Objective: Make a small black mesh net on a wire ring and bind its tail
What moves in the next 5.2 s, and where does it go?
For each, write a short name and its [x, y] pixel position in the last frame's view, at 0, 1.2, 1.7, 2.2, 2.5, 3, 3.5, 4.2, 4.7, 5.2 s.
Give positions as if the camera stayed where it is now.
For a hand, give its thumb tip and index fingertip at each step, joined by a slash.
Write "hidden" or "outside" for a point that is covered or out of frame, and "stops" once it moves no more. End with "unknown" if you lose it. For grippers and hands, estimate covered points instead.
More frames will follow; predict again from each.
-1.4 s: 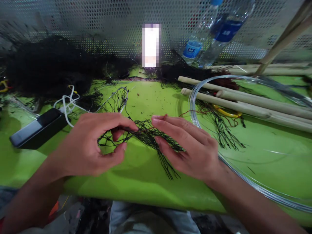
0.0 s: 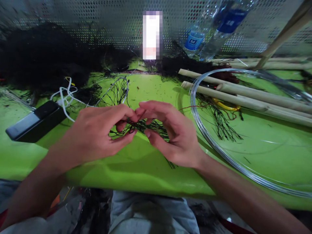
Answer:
thin red-brown cord: [188, 107] [189, 112] [190, 112] [186, 114] stops
left hand: [129, 127]/[134, 121] [124, 129]/[132, 126] [129, 130]/[135, 131] [128, 127]/[132, 126] [128, 125]/[132, 126] [130, 124]/[134, 126] [131, 125]/[137, 126] [132, 124]/[137, 125] [130, 124]/[136, 124] [131, 124]/[140, 122]
right hand: [147, 130]/[136, 106] [142, 129]/[131, 110] [139, 126]/[138, 124] [144, 132]/[131, 122] [139, 128]/[132, 128] [137, 132]/[138, 133] [135, 132]/[141, 131] [142, 127]/[144, 131] [139, 129]/[140, 130] [143, 126]/[138, 133]

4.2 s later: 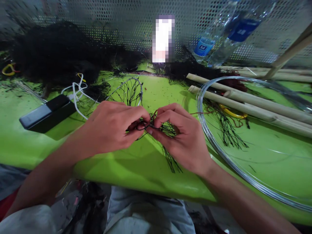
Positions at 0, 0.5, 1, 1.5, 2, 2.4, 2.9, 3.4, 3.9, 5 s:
black mesh net on wire ring: [146, 125] [144, 126] [146, 126] [143, 127] [146, 128] [145, 127] [148, 125] [147, 125] [150, 125] [152, 124]
thin red-brown cord: [195, 113] [195, 114] [197, 113] [192, 115] [194, 114] [191, 114] [192, 114] [192, 114] [198, 112] [179, 115]
left hand: [142, 122]/[147, 123] [139, 122]/[145, 122] [141, 122]/[149, 120] [139, 121]/[144, 122] [142, 122]/[149, 121] [142, 121]/[146, 121] [143, 123]/[148, 123] [143, 119]/[148, 116] stops
right hand: [150, 126]/[154, 130] [148, 127]/[150, 128] [152, 125]/[149, 130] [147, 131]/[140, 125] [153, 127]/[153, 123] [150, 134]/[149, 120] [148, 128]/[149, 120] [157, 122]/[145, 118] [162, 121]/[151, 119] [168, 79]/[170, 67]

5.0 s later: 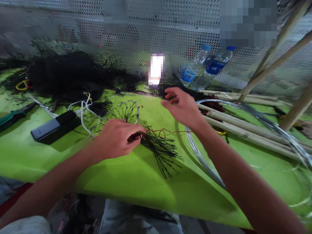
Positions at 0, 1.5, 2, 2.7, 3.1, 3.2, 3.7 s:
black mesh net on wire ring: [147, 138] [134, 128] stops
thin red-brown cord: [168, 132] [148, 130] [157, 122] [158, 122] [158, 121] [157, 122] [154, 124]
left hand: [140, 134]/[144, 132] [143, 138]/[145, 137] [142, 139]/[144, 139] stops
right hand: [160, 102]/[162, 92] [150, 68]/[163, 60] [149, 69]/[152, 62] [155, 84]/[160, 75] [153, 81]/[162, 74] [152, 78]/[163, 71] [149, 75]/[163, 69]

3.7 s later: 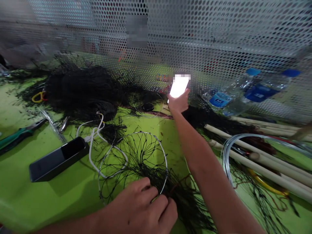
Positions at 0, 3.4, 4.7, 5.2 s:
black mesh net on wire ring: [155, 177] [172, 210] [163, 205] [161, 199]
thin red-brown cord: [184, 180] [188, 204] outside outside
left hand: [165, 203]/[167, 203] [164, 201]/[169, 199] [157, 191]/[159, 186] [149, 184]/[152, 182]
right hand: [169, 95]/[185, 89] [188, 211]/[185, 201] unknown

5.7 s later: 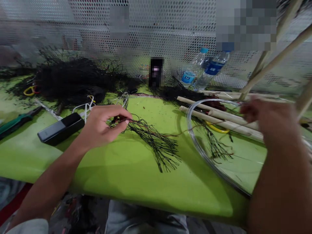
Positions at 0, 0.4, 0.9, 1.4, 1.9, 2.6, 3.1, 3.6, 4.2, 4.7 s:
black mesh net on wire ring: [136, 127] [139, 129] [138, 132] [143, 136] [141, 134] [153, 142] [155, 140] [163, 137] stops
thin red-brown cord: [185, 131] [185, 129] [180, 130] [158, 137] [155, 125] [155, 129] [160, 129] [161, 123] [163, 121] [168, 129]
left hand: [128, 119]/[130, 121] [131, 123]/[134, 124] [133, 129]/[139, 128] [140, 136]/[143, 128] [136, 130]/[138, 120] [145, 119]/[161, 109] [145, 126]/[155, 118] [147, 127]/[148, 129] [144, 133]/[139, 137] [149, 129]/[162, 124]

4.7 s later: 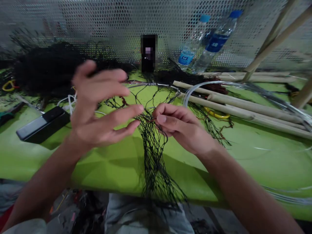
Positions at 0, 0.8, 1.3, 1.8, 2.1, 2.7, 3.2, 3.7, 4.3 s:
black mesh net on wire ring: [149, 127] [161, 126] [153, 125] [145, 128] [138, 120] [171, 124] [161, 124] [147, 123] [151, 125]
thin red-brown cord: [152, 118] [169, 65] [162, 73] [149, 69] [139, 95] [164, 103] [159, 86] [154, 90] [161, 76]
left hand: [133, 118]/[143, 111] [144, 79]/[156, 70] [146, 80]/[150, 81] [138, 72]/[144, 77] [129, 91]/[128, 97] [170, 108]/[152, 115] [158, 107]/[150, 110] [150, 102]/[140, 96] [140, 96]/[136, 83]
right hand: [154, 116]/[159, 123] [170, 58]/[175, 77] [169, 56]/[171, 74] [165, 113]/[155, 99] [151, 117]/[142, 110] [175, 67]/[172, 80] [166, 94]/[169, 104] [157, 110]/[161, 117] [162, 84]/[160, 85]

